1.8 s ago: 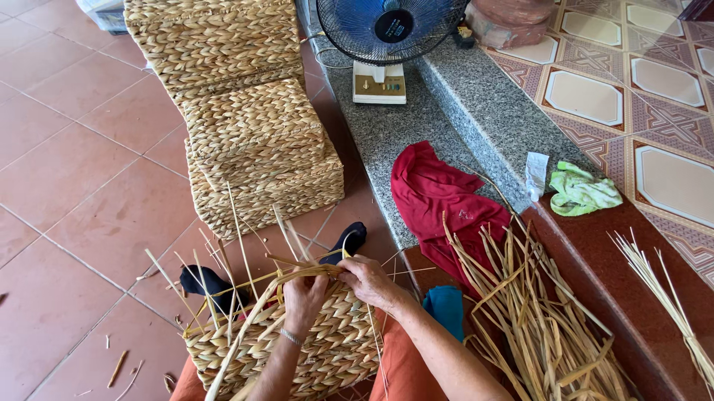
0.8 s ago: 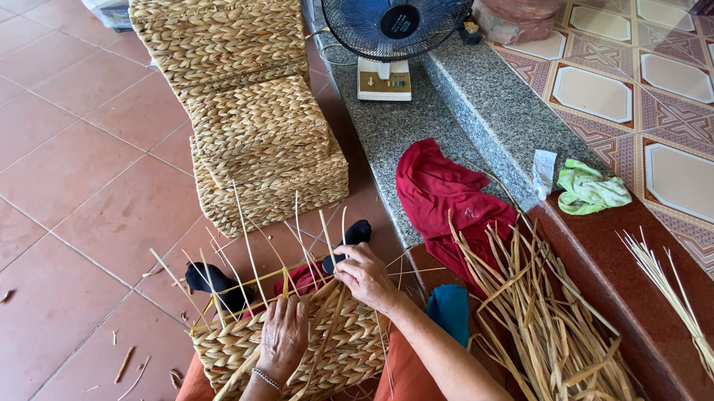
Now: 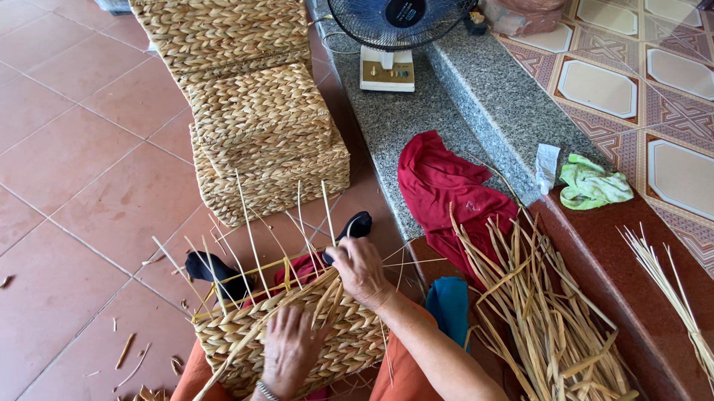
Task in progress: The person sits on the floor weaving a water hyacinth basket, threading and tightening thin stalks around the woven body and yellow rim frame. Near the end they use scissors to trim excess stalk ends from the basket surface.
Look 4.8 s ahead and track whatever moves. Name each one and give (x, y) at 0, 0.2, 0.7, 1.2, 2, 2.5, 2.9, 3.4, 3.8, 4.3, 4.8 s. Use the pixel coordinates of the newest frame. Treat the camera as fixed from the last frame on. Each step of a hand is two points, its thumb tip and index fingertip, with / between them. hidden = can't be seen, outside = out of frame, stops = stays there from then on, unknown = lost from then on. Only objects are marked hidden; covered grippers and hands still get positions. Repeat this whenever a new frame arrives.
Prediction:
water hyacinth weaving strands: (297, 296) (297, 295) (281, 280) (277, 278) (278, 298) (270, 306) (277, 301) (272, 281) (276, 295) (263, 293) (295, 300)
left hand: (328, 323)/(309, 305) (313, 315)/(307, 311) (316, 303)/(334, 289) (312, 257)/(311, 254) (285, 303)/(287, 291) (249, 319)/(230, 308) (301, 312)/(293, 307) (310, 300)/(318, 281) (309, 261)/(310, 261) (315, 305)/(314, 283) (289, 309)/(286, 302)
right hand: (334, 256)/(333, 250) (335, 263)/(332, 260) (333, 268)/(334, 263) (335, 266)/(336, 259) (330, 267)/(333, 268) (328, 259)/(320, 258) (333, 279)/(323, 273) (324, 273)/(325, 266) (327, 273)/(327, 264) (327, 276)/(321, 273) (317, 270)/(325, 272)

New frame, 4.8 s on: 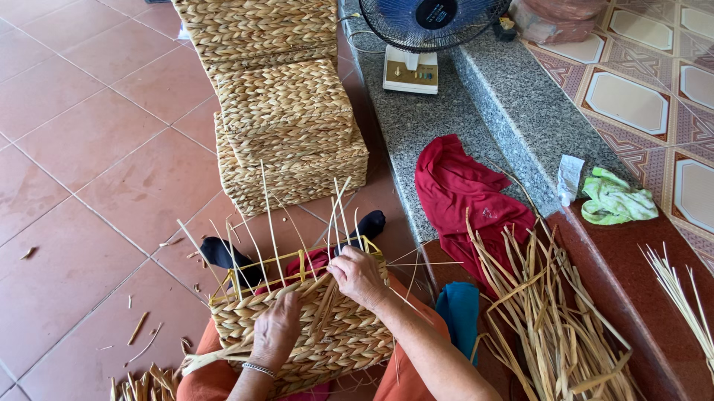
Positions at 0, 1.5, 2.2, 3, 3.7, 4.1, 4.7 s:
unfinished woven basket with yellow rim frame: (302, 322) (307, 321) (308, 320) (309, 322) (309, 323) (308, 319) (319, 319)
water hyacinth weaving strands: (303, 293) (274, 296) (267, 288) (288, 299) (282, 302) stops
left hand: (298, 301)/(295, 294) (317, 299)/(319, 276) (280, 280)/(300, 278) (293, 315)/(295, 303) (233, 323)/(213, 305) (236, 315)/(214, 321) (251, 300)/(229, 311)
right hand: (328, 265)/(335, 267) (325, 275)/(329, 266) (322, 268)/(327, 263) (321, 265)/(328, 270) (377, 261)/(385, 238) (364, 264)/(380, 235) (339, 270)/(346, 235)

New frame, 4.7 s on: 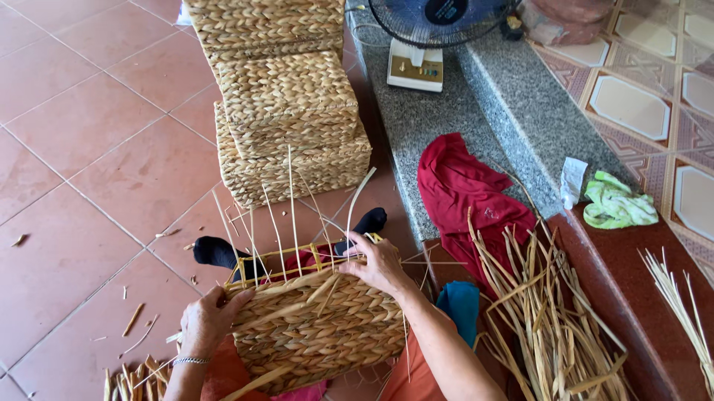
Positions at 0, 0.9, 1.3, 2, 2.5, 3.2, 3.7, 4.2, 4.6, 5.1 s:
water hyacinth weaving strands: (290, 297) (274, 302) (249, 305) (255, 322) (317, 305) (296, 298) (291, 299) (312, 302) (318, 281) (322, 271)
left hand: (249, 294)/(226, 305) (255, 338)/(251, 328) (147, 361)/(140, 346) (171, 322)/(152, 304) (324, 299)/(321, 273) (303, 271)/(305, 271) (314, 288)/(318, 288) (311, 275)/(313, 280) (287, 273)/(280, 269) (293, 257)/(290, 252)
right hand: (339, 267)/(347, 232) (342, 286)/(322, 268) (324, 280)/(320, 274) (320, 290)/(323, 286) (334, 296)/(331, 288) (327, 299)/(324, 285) (326, 299)/(324, 292) (329, 298)/(327, 289) (339, 288)/(343, 283) (332, 279)/(331, 262)

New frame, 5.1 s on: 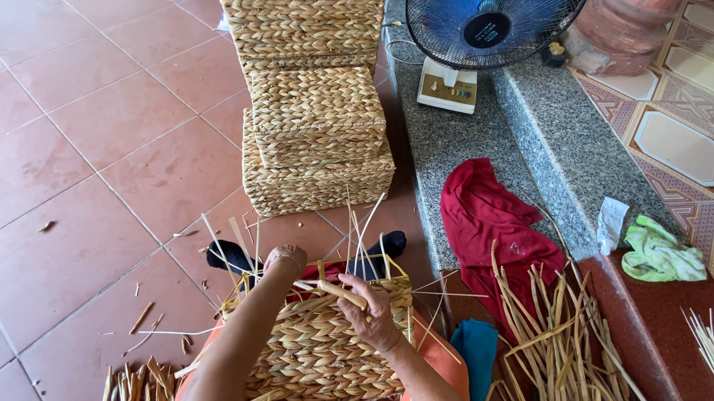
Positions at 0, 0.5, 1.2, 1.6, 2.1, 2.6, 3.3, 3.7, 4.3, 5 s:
water hyacinth weaving strands: (332, 291) (337, 293) (315, 287) (296, 284) (299, 301) (296, 301) (295, 304) (297, 299) (285, 306) (279, 305)
left hand: (305, 270)/(302, 263) (323, 287)/(318, 291) (285, 272)/(284, 263) (265, 261)/(267, 256) (321, 288)/(317, 291) (321, 293)/(325, 289) (325, 289)/(324, 289) (297, 293)/(302, 290) (289, 292)/(292, 290) (286, 289)/(292, 285)
right hand: (342, 301)/(343, 283) (365, 295)/(359, 294) (332, 303)/(338, 293) (332, 306)/(333, 294) (332, 296)/(335, 286) (335, 305)/(332, 292) (345, 305)/(343, 278) (340, 290)/(345, 277) stops

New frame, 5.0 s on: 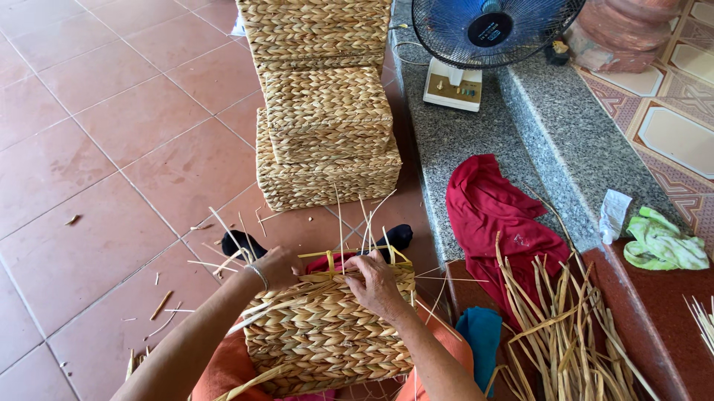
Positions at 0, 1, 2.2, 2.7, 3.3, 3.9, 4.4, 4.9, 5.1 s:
water hyacinth weaving strands: (290, 295) (288, 301) (305, 301) (277, 292) (280, 292) (284, 277) stops
left hand: (297, 280)/(302, 277) (305, 344)/(296, 338) (245, 354)/(251, 349) (210, 306)/(217, 293) (267, 318)/(276, 297) (320, 293)/(315, 285) (322, 269)/(310, 274) (322, 258)/(323, 256) (306, 254)/(306, 253)
right hand: (347, 278)/(349, 267) (348, 280)/(348, 267) (413, 260)/(414, 253) (370, 274)/(373, 271) (331, 293)/(325, 284) (328, 281)/(329, 273) (332, 283)/(332, 275) stops

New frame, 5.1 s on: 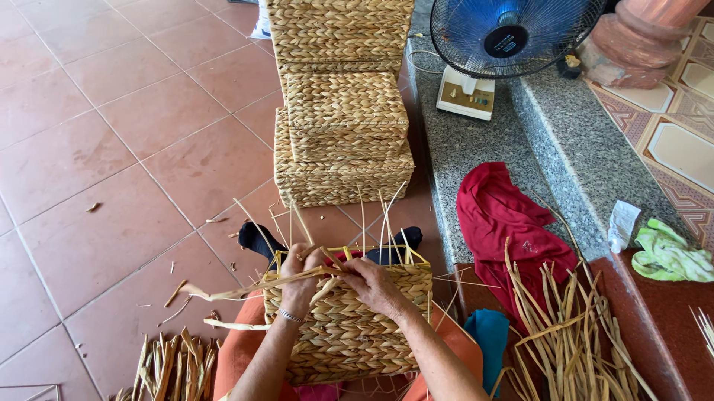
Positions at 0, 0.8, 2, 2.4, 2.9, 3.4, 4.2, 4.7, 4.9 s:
water hyacinth weaving strands: (296, 277) (307, 292) (288, 286) (286, 270) (287, 301) (291, 293) (285, 299) (285, 277) (301, 249)
left hand: (317, 251)/(317, 250) (296, 297)/(295, 283) (308, 318)/(317, 296) (320, 259)/(317, 259) (319, 314)/(322, 299) (262, 302)/(258, 293) (291, 321)/(286, 314) (310, 303)/(313, 291) (313, 266)/(312, 263)
right hand: (344, 279)/(342, 270) (333, 276)/(337, 278) (328, 280)/(328, 276) (333, 277)/(331, 270) (327, 276)/(328, 275) (331, 269)/(333, 275) (322, 279)/(319, 277) (323, 281)/(323, 275) (325, 280)/(325, 272)

